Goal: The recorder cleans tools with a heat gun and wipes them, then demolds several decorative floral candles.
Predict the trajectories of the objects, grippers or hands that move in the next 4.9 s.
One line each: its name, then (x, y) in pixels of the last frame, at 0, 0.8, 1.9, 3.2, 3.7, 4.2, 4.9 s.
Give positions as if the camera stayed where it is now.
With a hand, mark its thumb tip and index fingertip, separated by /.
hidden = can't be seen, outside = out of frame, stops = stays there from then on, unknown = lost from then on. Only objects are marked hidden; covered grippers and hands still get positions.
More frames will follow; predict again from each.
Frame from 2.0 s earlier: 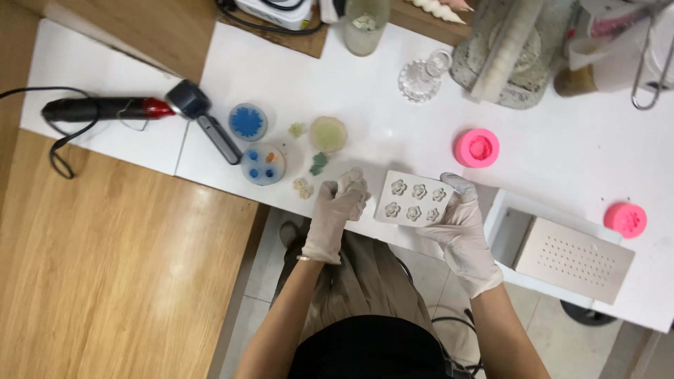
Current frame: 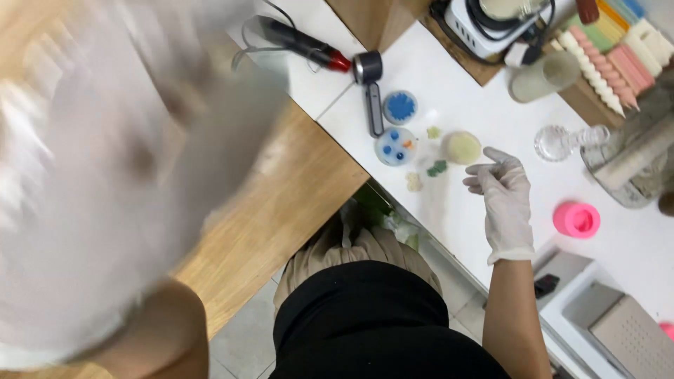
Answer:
small cream wax piece: (414, 182) (399, 199) (473, 235) hidden hidden hidden hidden
small dark green wax piece: (437, 168) (437, 168) hidden (519, 205) hidden hidden outside
round translucent silicone flower mold: (461, 147) (461, 147) (461, 147) (461, 147) (461, 147) (469, 154) (477, 168)
pale green flower candle: (463, 147) (463, 147) (463, 147) (463, 147) (463, 147) (470, 152) (478, 167)
left hand: (335, 221)/(358, 85) (335, 273)/(317, 245) (446, 190)/(440, 182) (446, 154)/(450, 140) (531, 189)/(545, 148) (483, 161)/(453, 131) (488, 160)/(472, 147)
right hand: (480, 170)/(485, 153) (391, 199)/(404, 190) (494, 216)/(474, 208) (515, 197)/(496, 188) (529, 170)/(524, 167) outside (490, 160)/(481, 153)

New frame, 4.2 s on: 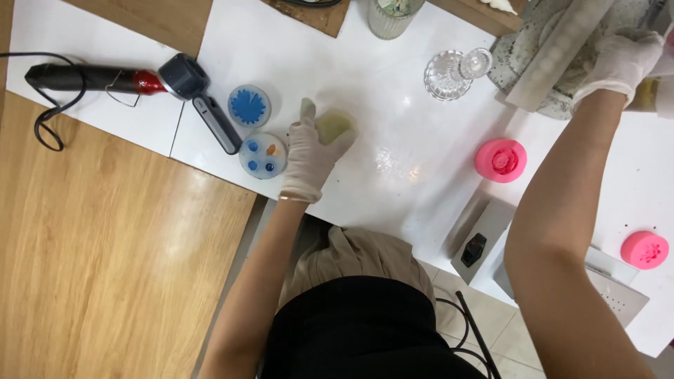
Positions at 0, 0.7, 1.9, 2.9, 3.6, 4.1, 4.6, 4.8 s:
round translucent silicone flower mold: (335, 128) (327, 168) (137, 353) (148, 338) (147, 328) (154, 317) (160, 314) (159, 310)
pale green flower candle: (335, 127) (327, 168) (140, 351) (151, 337) (154, 325) (164, 310) (173, 315) (181, 319)
left hand: (351, 136)/(310, 101) (322, 170)/(312, 143) (91, 376)/(93, 359) (78, 361)/(105, 350) (91, 341)/(114, 338) (107, 330)/(118, 342) (124, 335)/(128, 330) (128, 332)/(132, 328)
right hand: (619, 36)/(628, 25) (338, 154)/(334, 139) (115, 346)/(122, 337) (154, 307)/(155, 311) (156, 303)/(152, 308) (172, 294)/(157, 296) (182, 313)/(173, 306) (178, 303)/(168, 301)

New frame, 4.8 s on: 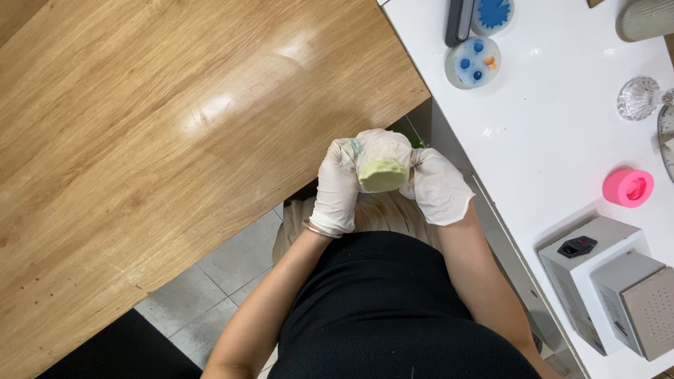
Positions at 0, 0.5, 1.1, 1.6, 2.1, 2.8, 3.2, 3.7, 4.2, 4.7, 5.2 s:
round translucent silicone flower mold: (382, 151) (391, 139) (413, 130) (376, 124) (407, 110) (525, 121) (525, 132) (542, 145) stops
pale green flower candle: (382, 175) (391, 164) (422, 146) (368, 150) (362, 168) (371, 152) (412, 161) (542, 182) outside (652, 106) (313, 266)
left hand: (357, 150)/(361, 149) (362, 126)/(371, 125) (382, 145)/(358, 120) (359, 128)/(355, 114) (311, 117)/(381, 118) (308, 110)/(386, 113) (365, 113)/(424, 130) (533, 120)/(551, 147) (552, 137)/(533, 149) (496, 174)/(496, 172) (278, 272)/(287, 212)
right hand: (402, 155)/(387, 149) (386, 151)/(380, 137) (434, 111)/(435, 108) (414, 112)/(404, 126) (441, 66)/(429, 77) (559, 119)/(551, 126) (492, 152)/(556, 108) (515, 215)/(550, 148) (644, 126)/outside (602, 135)/outside (317, 302)/(319, 245)

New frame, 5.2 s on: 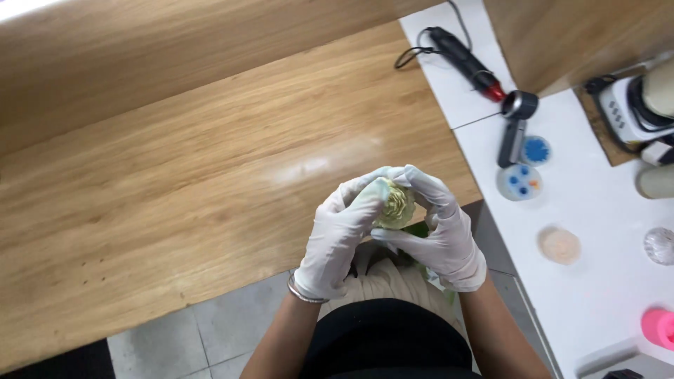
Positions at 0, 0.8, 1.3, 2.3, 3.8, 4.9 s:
round translucent silicone flower mold: (559, 245) (559, 245) (559, 245) (559, 245) (499, 250) (475, 302)
pale green flower candle: (392, 203) (39, 188) outside hidden hidden hidden
left hand: (375, 192)/(381, 173) outside/(12, 153) outside (184, 134)/(169, 111) (545, 193)/(562, 210) (525, 256)/(542, 285)
right hand: (380, 241)/(408, 178) (268, 208)/(265, 173) (325, 201)/(325, 184) (413, 229)/(424, 214) (556, 237)/(541, 230) (519, 296)/(517, 283)

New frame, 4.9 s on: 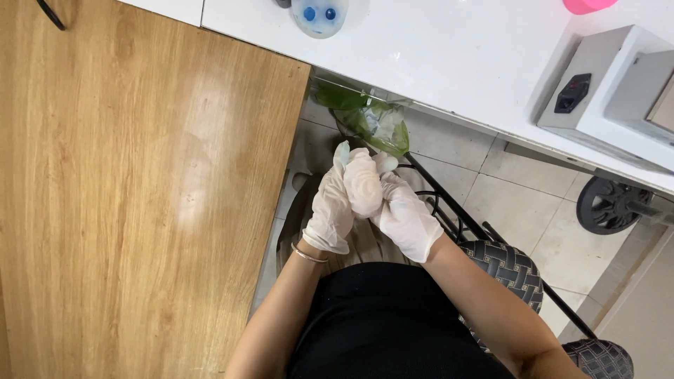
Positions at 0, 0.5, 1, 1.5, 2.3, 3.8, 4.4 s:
round translucent silicone flower mold: (362, 184) (247, 184) (267, 190) (331, 81) (353, 41) (356, 46) (350, 51)
ribbed glass jar of wax scraps: outside outside outside (381, 53) outside stops
left hand: (335, 148)/(373, 154) (202, 170)/(226, 157) (231, 169)/(246, 175) (300, 44)/(319, 57) (332, 18)/(332, 36) (335, 13)/(328, 21) (310, 29)/(326, 11)
right hand: (357, 200)/(348, 187) (388, 54)/(403, 42) outside (373, 83)/outside (369, 78)/(373, 53) (362, 92)/(367, 46) (366, 79)/(368, 45)

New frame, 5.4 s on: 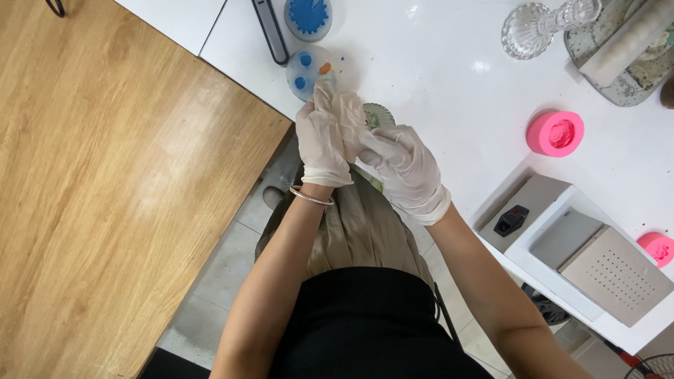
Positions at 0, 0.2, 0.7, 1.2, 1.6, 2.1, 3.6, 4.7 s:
round translucent silicone flower mold: (349, 123) (348, 124) (350, 124) (359, 131) (363, 131) (358, 132) (360, 124) (365, 124)
left hand: (320, 98)/(335, 88) (332, 105)/(344, 98) (325, 102)/(332, 90) (330, 88)/(351, 88) (343, 87)/(358, 89) (357, 121)/(350, 88) (340, 88)/(350, 88) (358, 107)/(349, 104)
right hand: (364, 149)/(367, 136) (366, 153)/(362, 141) (374, 142)/(372, 133) (372, 138)/(378, 118) (375, 122)/(373, 117) (380, 119)/(370, 125) (385, 117)/(380, 118) (379, 119)/(370, 123)

